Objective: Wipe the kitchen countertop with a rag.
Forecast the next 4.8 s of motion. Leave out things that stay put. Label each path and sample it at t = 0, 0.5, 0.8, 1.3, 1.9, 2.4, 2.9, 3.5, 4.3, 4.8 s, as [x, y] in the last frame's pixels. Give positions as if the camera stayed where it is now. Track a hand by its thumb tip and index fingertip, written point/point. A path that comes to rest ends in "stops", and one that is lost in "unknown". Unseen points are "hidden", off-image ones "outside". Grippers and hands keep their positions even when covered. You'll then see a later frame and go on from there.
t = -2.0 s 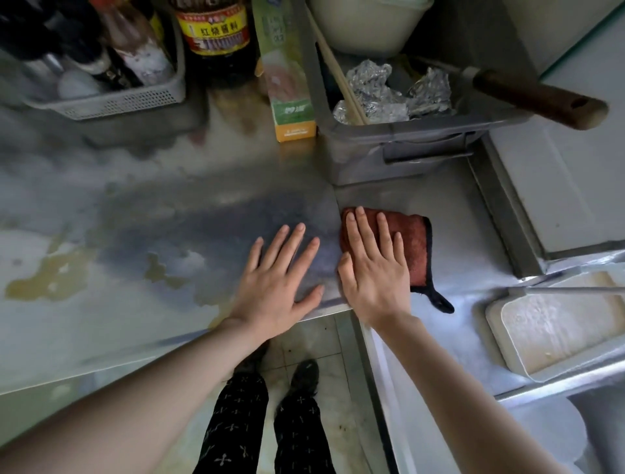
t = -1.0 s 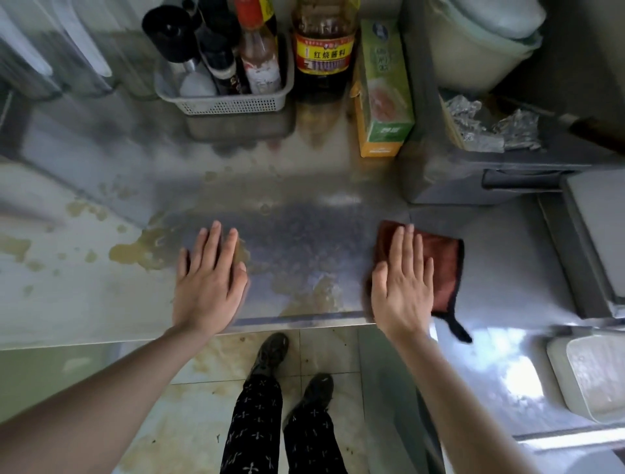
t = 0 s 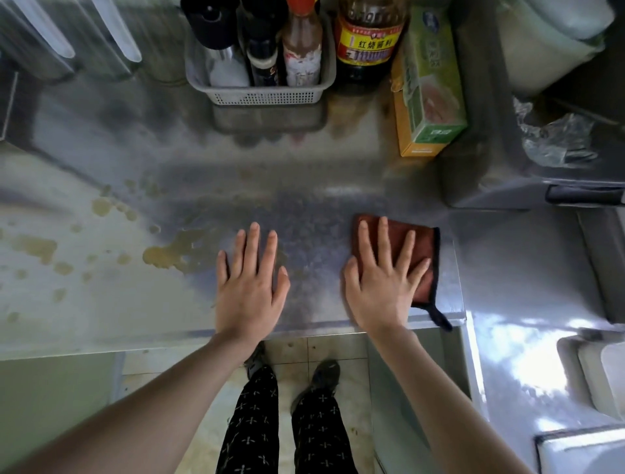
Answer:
reddish-brown rag with black trim: [395, 260] [378, 244] [382, 217] [366, 172] [307, 164] [323, 161] [310, 207] [289, 286] [236, 280] [262, 246]
left hand: [280, 268]/[268, 236] [280, 268]/[268, 236] [280, 268]/[268, 235] [280, 267]/[267, 235] [279, 268]/[267, 236] [279, 268]/[267, 237] [280, 268]/[269, 238] [133, 278]/[131, 250] stops
right hand: [349, 259]/[361, 223] [337, 243]/[345, 208] [351, 225]/[346, 193] [335, 175]/[333, 145] [279, 187]/[265, 157] [293, 174]/[283, 147] [284, 225]/[272, 194] [251, 286]/[262, 248] [200, 290]/[201, 251] [230, 250]/[233, 213]

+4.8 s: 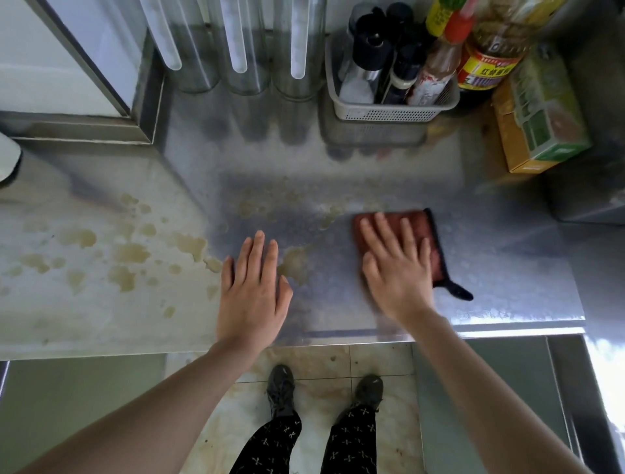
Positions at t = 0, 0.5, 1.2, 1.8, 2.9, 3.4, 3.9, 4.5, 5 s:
reddish-brown rag with black trim: [400, 250] [404, 220] [352, 181] [313, 174] [290, 177] [317, 262] [283, 305] [260, 279] [258, 245]
left hand: [280, 276]/[267, 247] [280, 275]/[267, 246] [280, 271]/[266, 245] [277, 273]/[266, 246] [250, 270]/[235, 250] [246, 298]/[171, 263] [189, 289]/[174, 264] [147, 272]/[141, 234] [148, 272]/[144, 237]
right hand: [368, 253]/[365, 219] [374, 223]/[372, 191] [324, 203]/[311, 175] [297, 203]/[270, 185] [271, 202]/[244, 183] [295, 291]/[278, 259] [236, 311]/[249, 273] [223, 289]/[230, 252] [224, 245]/[235, 209]

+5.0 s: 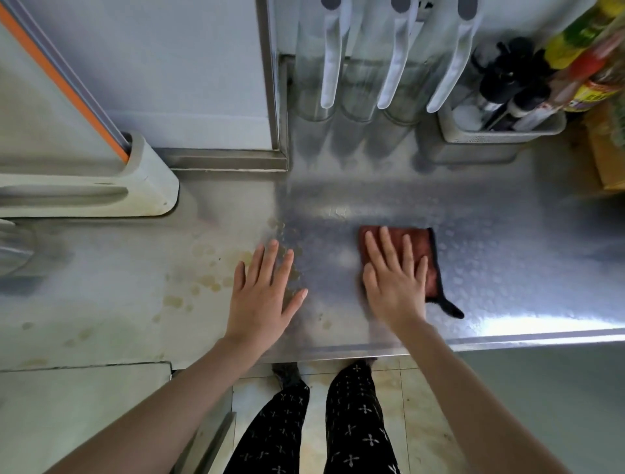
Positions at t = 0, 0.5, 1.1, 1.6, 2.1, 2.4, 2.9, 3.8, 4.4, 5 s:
reddish-brown rag with black trim: [399, 265] [403, 224] [369, 164] [335, 155] [310, 219] [335, 226] [352, 300] [295, 265] [239, 243] [220, 227]
left hand: [302, 289]/[284, 256] [296, 250]/[273, 220] [308, 234]/[278, 203] [311, 230]/[278, 199] [263, 282]/[232, 264] [253, 303]/[216, 276] [204, 347]/[156, 320] [148, 359]/[129, 328] stops
right hand: [368, 265]/[370, 231] [373, 229]/[371, 199] [336, 167]/[333, 141] [300, 162]/[297, 133] [282, 240]/[269, 212] [307, 239]/[299, 207] [316, 301]/[324, 266] [259, 269]/[265, 235] [203, 255]/[203, 221] [194, 244]/[182, 214]

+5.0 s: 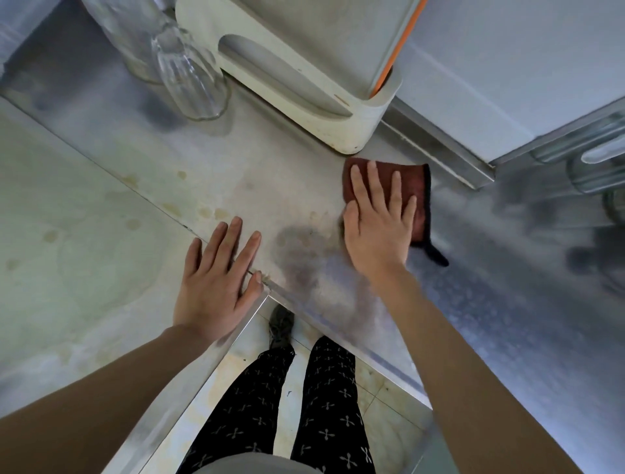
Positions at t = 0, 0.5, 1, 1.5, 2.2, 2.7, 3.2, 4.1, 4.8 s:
reddish-brown rag with black trim: [387, 202] [343, 234] [319, 249] [273, 249] [246, 163] [213, 163] [146, 172] [85, 172] [30, 171]
left hand: [256, 272]/[252, 234] [255, 270]/[247, 233] [243, 269]/[230, 229] [188, 279]/[168, 249] [190, 279]/[169, 249] [189, 278]/[170, 248] [78, 281]/[39, 260] [40, 294]/outside [39, 292]/outside
right hand: [354, 201]/[360, 166] [315, 257]/[307, 224] [290, 271]/[284, 234] [245, 274]/[231, 239] [218, 181]/[203, 148] [184, 182]/[166, 152] [109, 190]/[89, 157] [60, 211]/[34, 180] [33, 219]/outside

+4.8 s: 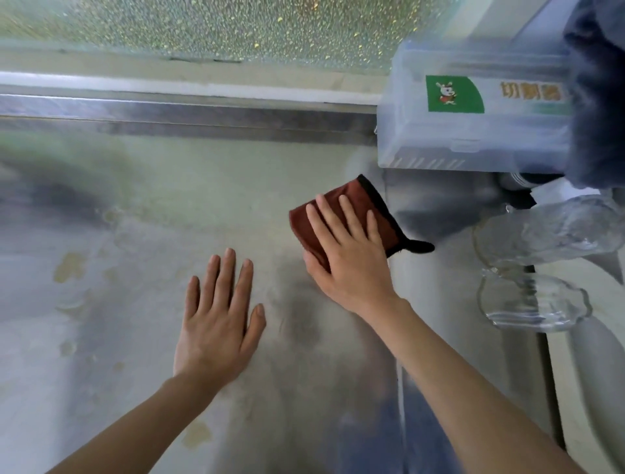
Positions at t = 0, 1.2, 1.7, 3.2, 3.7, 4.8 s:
reddish-brown rag with black trim: [347, 225] [287, 244] [215, 422] outside [124, 450] [82, 312]
left hand: [259, 302]/[244, 260] [252, 308]/[245, 271] [162, 411]/[172, 373] [202, 465]/[196, 411] [173, 444]/[174, 391] [120, 313]/[116, 265]
right hand: [310, 250]/[312, 206] [252, 272]/[252, 232] [163, 431]/[184, 367] [214, 329]/[223, 283] [218, 326]/[226, 282] [177, 277]/[193, 238]

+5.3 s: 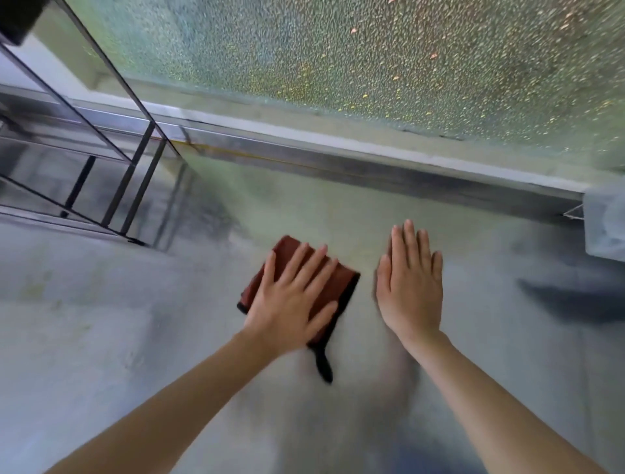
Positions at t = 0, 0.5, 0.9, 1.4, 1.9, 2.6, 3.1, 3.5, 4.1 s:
reddish-brown rag with black trim: [298, 291] [304, 256] [337, 273] [343, 271] [368, 298] [357, 420] [170, 452] [111, 442] [112, 470]
left hand: [332, 302]/[327, 262] [330, 267]/[334, 233] [369, 281]/[365, 249] [379, 271]/[370, 232] [404, 296]/[384, 258] [392, 418]/[364, 374] [206, 438]/[181, 388] [147, 437]/[135, 385] outside/[142, 417]
right hand: [388, 257]/[398, 229] [387, 256]/[398, 232] [390, 261]/[398, 228] [407, 254]/[412, 226] [473, 345]/[486, 317] [472, 347]/[489, 314] [293, 431]/[309, 377] [198, 377]/[224, 336] [195, 377]/[221, 336]

